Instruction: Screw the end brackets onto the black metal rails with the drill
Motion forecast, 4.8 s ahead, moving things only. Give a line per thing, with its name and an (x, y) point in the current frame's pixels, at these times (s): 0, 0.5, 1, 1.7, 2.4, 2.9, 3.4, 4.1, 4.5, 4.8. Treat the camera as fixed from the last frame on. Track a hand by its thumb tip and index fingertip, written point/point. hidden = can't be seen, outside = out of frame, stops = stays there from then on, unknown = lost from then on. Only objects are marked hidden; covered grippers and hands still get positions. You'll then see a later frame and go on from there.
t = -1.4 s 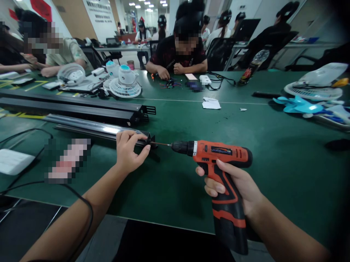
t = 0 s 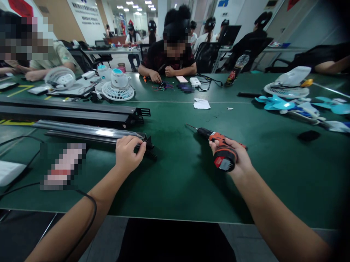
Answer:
orange and black cordless drill: (220, 147) (235, 151) (251, 156) stops
black slotted end bracket: (150, 148) (151, 148) (150, 149) (151, 148) (150, 147) (155, 151) (159, 151) stops
left hand: (144, 143)/(143, 147) (144, 143)/(143, 147) (145, 145)/(145, 147) (150, 148)/(152, 149) (143, 146)/(143, 146) (148, 150)/(150, 151) (155, 150)/(153, 148) (154, 148)/(154, 151) stops

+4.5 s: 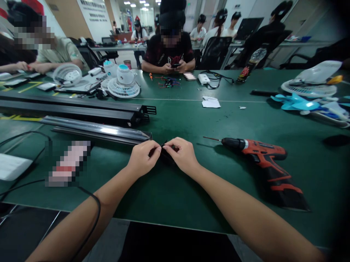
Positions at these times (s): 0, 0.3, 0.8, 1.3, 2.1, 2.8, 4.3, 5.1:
short shiny metal rail: (96, 130) (96, 130) (96, 130) (96, 130) (96, 130) (96, 130) (97, 130) (75, 127)
black slotted end bracket: (165, 154) (166, 153) (164, 151) (163, 149) (163, 147) (161, 145) (171, 139) (165, 146)
left hand: (159, 147)/(160, 151) (158, 147)/(159, 152) (169, 166)/(161, 146) (168, 162)/(159, 146) (158, 149)/(155, 143) (159, 150)/(153, 141) (153, 139)/(153, 132) (128, 128)/(127, 127)
right hand: (165, 146)/(165, 149) (164, 145)/(165, 140) (164, 145)/(167, 143) (169, 138)/(169, 139) (169, 154)/(168, 145) (170, 148)/(172, 143) (175, 144)/(172, 150) (170, 150)/(168, 155)

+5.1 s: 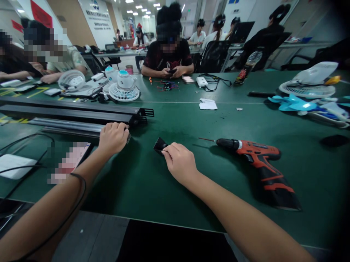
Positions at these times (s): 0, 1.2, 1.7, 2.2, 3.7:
short shiny metal rail: (77, 129) (40, 124) stops
black slotted end bracket: (160, 146) (158, 146) (158, 146) (155, 148) (91, 134)
left hand: (127, 130)/(126, 129) (82, 124)/(71, 121) (141, 147)/(143, 141) (150, 153)/(148, 153) (81, 131)/(84, 128)
right hand: (165, 150)/(164, 155) (163, 151)/(161, 156) (162, 152)/(160, 156) (157, 156)/(156, 156) (158, 158)/(154, 158)

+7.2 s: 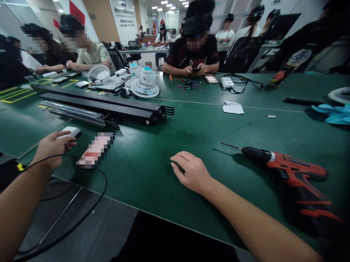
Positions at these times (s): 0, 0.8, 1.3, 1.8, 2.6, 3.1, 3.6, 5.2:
long black metal rail: (98, 106) (98, 106) (98, 106) (101, 105) (115, 110) (129, 115) (133, 117) (132, 118)
right hand: (174, 162)/(169, 162) (171, 166)/(167, 166) (172, 166)/(169, 167) (174, 162)/(171, 164) (181, 153)/(177, 152) (189, 143)/(191, 131) stops

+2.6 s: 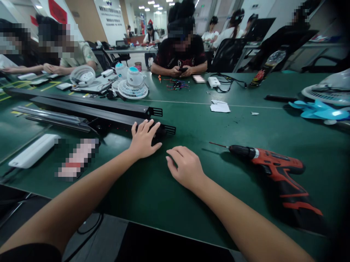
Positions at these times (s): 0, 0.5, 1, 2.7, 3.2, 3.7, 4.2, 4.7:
long black metal rail: (97, 114) (113, 120) (117, 122) stops
smartphone with pink screen: (78, 157) (78, 157) (78, 157) (78, 157) (80, 157) (63, 161) stops
left hand: (160, 143)/(159, 124) (170, 157)/(180, 135) (95, 126)/(88, 122) (94, 122)/(80, 125) (91, 157)/(74, 139) (70, 160)/(53, 147) (124, 151)/(116, 133) (177, 143)/(177, 134)
right hand: (170, 156)/(166, 155) (178, 145)/(179, 133) (179, 147)/(179, 132) (179, 147)/(180, 133) (179, 148)/(179, 132) (178, 148)/(180, 133) (179, 147)/(180, 132) (183, 150)/(180, 136)

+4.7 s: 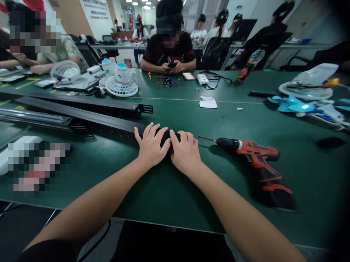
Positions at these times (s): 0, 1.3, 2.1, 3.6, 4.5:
orange and black cordless drill: (262, 163) (265, 164) (280, 168) stops
long black metal rail: (104, 119) (108, 123) (108, 123) (113, 121) (113, 120)
left hand: (167, 139)/(168, 130) (176, 147)/(177, 140) (178, 145)/(176, 138) (153, 128)/(159, 130) (149, 125)/(161, 127)
right hand: (174, 146)/(171, 132) (256, 168)/(262, 170) (198, 153)/(199, 148) (193, 137)/(194, 140) (196, 133)/(192, 140)

